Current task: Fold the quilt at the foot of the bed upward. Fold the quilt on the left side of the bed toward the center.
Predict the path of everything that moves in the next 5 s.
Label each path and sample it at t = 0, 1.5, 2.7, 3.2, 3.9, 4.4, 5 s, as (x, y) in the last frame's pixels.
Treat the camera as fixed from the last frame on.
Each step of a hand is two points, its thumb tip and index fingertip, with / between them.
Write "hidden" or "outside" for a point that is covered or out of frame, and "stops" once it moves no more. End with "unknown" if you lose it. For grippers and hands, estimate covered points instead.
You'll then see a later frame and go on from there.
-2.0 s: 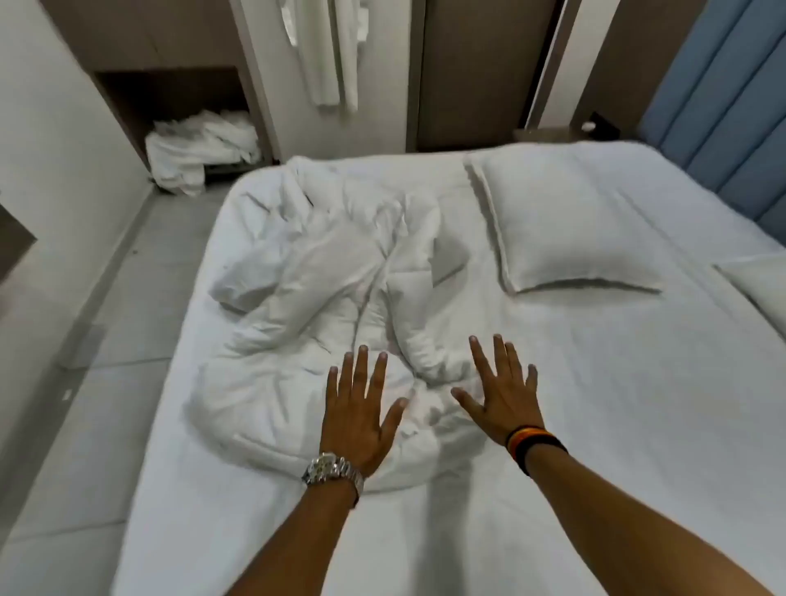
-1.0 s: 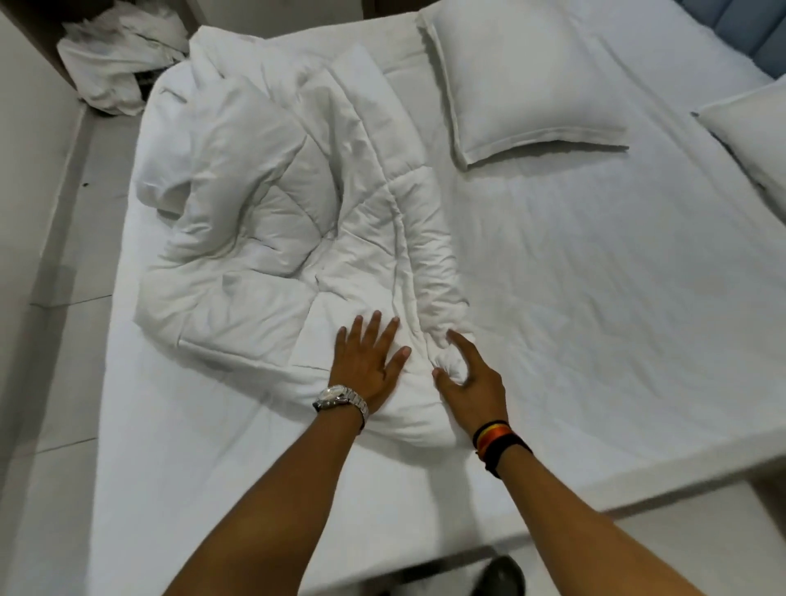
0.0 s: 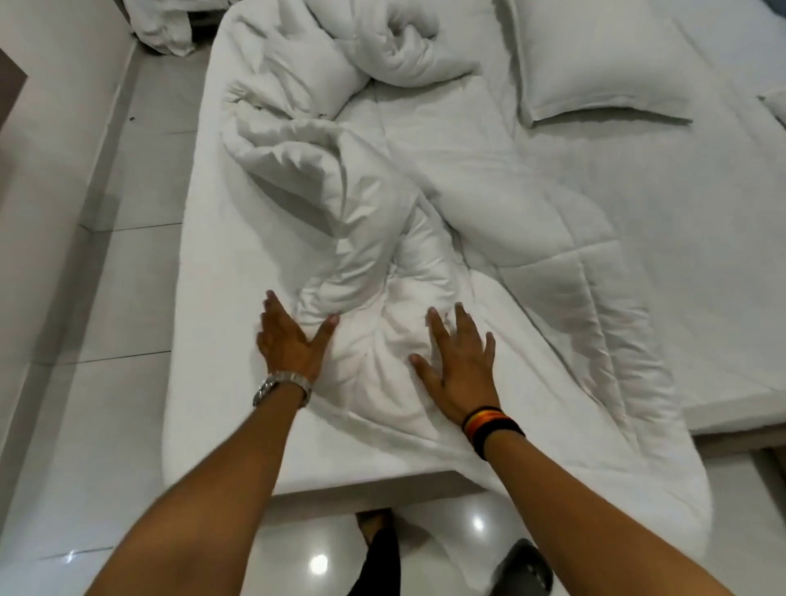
white quilt: (430, 240) (384, 288) (343, 254) (331, 234) (292, 150) (292, 114) (263, 47)
left hand: (337, 318)/(272, 298) (324, 417)/(287, 386) (247, 329)/(237, 330) (224, 224)/(212, 241) (219, 136)/(196, 138) (255, 112)/(261, 86) outside/(274, 45)
right hand: (414, 353)/(436, 307) (533, 381)/(574, 355) (287, 381)/(315, 345) (268, 288)/(299, 262) (240, 194)/(272, 180) (268, 123)/(298, 123) (248, 33)/(269, 11)

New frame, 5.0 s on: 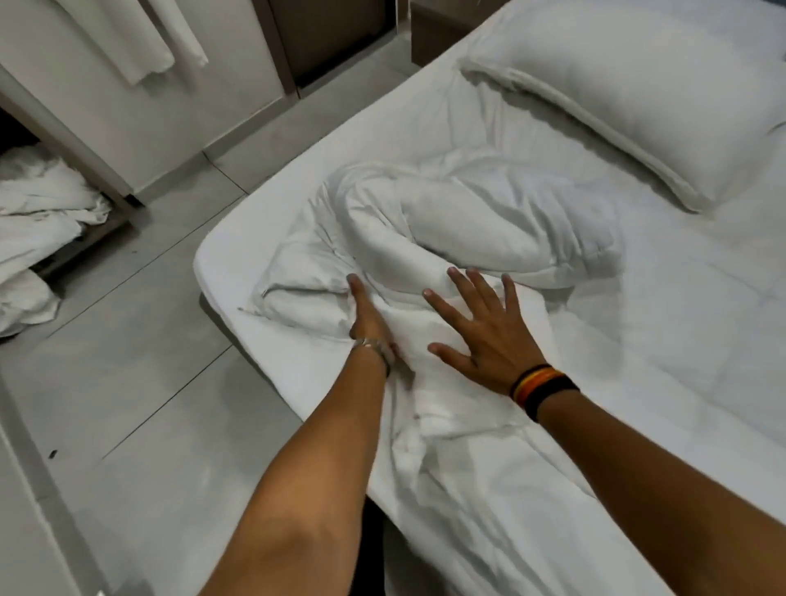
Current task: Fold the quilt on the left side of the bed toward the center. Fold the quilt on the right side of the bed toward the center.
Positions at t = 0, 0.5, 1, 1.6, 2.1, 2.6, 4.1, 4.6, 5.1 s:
white quilt: (540, 369) (432, 282) (371, 238) (321, 205) (338, 215) (349, 203) (322, 167) (316, 167) (341, 216)
left hand: (355, 269)/(381, 301) (225, 224)/(203, 236) (249, 158)/(220, 166) (201, 173)/(186, 169) (295, 105)/(301, 114) (339, 116)/(366, 87) (237, 178)/(271, 184) (249, 157)/(278, 154) (335, 154)/(338, 183)
right hand: (433, 341)/(434, 289) (301, 307)/(316, 266) (282, 199)/(303, 166) (250, 199)/(273, 175) (286, 164)/(313, 150) (290, 125)/(325, 129) (173, 182)/(171, 216) (189, 209)/(186, 234) (224, 244)/(247, 255)

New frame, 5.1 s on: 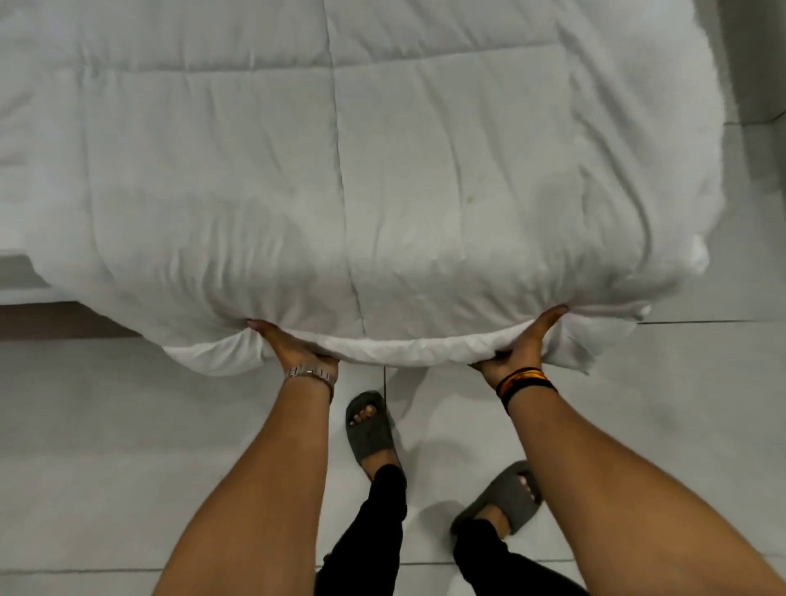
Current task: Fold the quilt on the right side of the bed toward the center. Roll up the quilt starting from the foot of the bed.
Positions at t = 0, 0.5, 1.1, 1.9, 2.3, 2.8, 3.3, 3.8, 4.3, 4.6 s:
white quilt: (368, 160) (373, 180) outside outside outside outside outside outside outside outside
left hand: (254, 309)/(292, 312) (273, 327)/(303, 324) outside outside/(54, 116) (116, 5)/(17, 62) outside outside outside outside outside
right hand: (556, 303)/(508, 328) (533, 342)/(503, 336) outside outside/(726, 39) outside/(696, 14) (655, 225)/outside outside outside outside (534, 99)/outside

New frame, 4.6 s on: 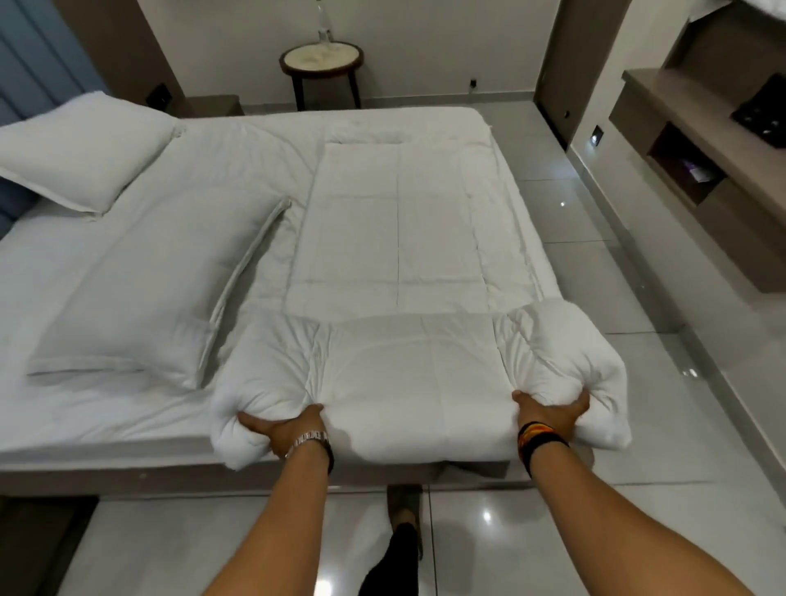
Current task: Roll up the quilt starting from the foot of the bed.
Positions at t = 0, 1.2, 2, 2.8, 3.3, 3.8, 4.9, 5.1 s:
white quilt: (411, 344) (402, 225) (427, 278) (410, 224) (417, 232) (430, 279) (412, 299) (421, 300)
left hand: (298, 383)/(248, 428) (340, 263)/(289, 285) (307, 250)/(233, 259) (313, 243)/(317, 290) (342, 268)/(325, 275) (354, 289)/(306, 292) (376, 275)/(350, 266) (403, 318)/(366, 307)
right hand: (510, 392)/(579, 391) (468, 254)/(513, 273) (526, 250)/(583, 280) (484, 229)/(514, 288) (497, 244)/(536, 273) (507, 251)/(528, 247) (434, 317)/(446, 287) (442, 312)/(444, 278)

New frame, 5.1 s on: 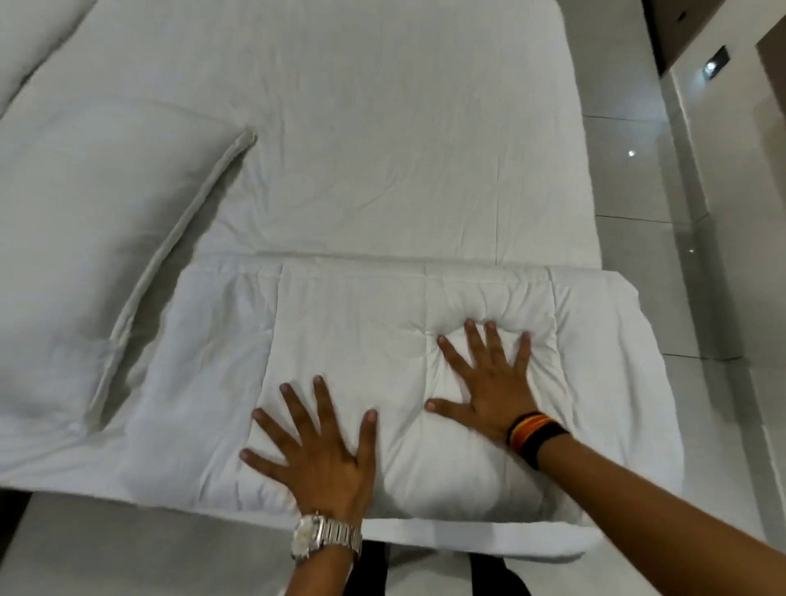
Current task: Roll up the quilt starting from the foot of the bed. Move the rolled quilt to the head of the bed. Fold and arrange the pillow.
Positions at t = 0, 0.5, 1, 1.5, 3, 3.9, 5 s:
white quilt: (399, 393) (426, 398) (399, 388) (325, 403) outside outside outside
white pillow: (98, 246) (98, 246) (98, 246) (98, 246) (98, 246) (100, 258) outside
left hand: (366, 416)/(315, 382) (368, 400)/(319, 384) (386, 454)/(323, 509) (270, 472)/(203, 501) outside outside outside
right hand: (430, 402)/(446, 335) (453, 329)/(453, 276) (384, 310)/(384, 266) (346, 299)/(355, 284) outside (5, 235)/(87, 236) outside

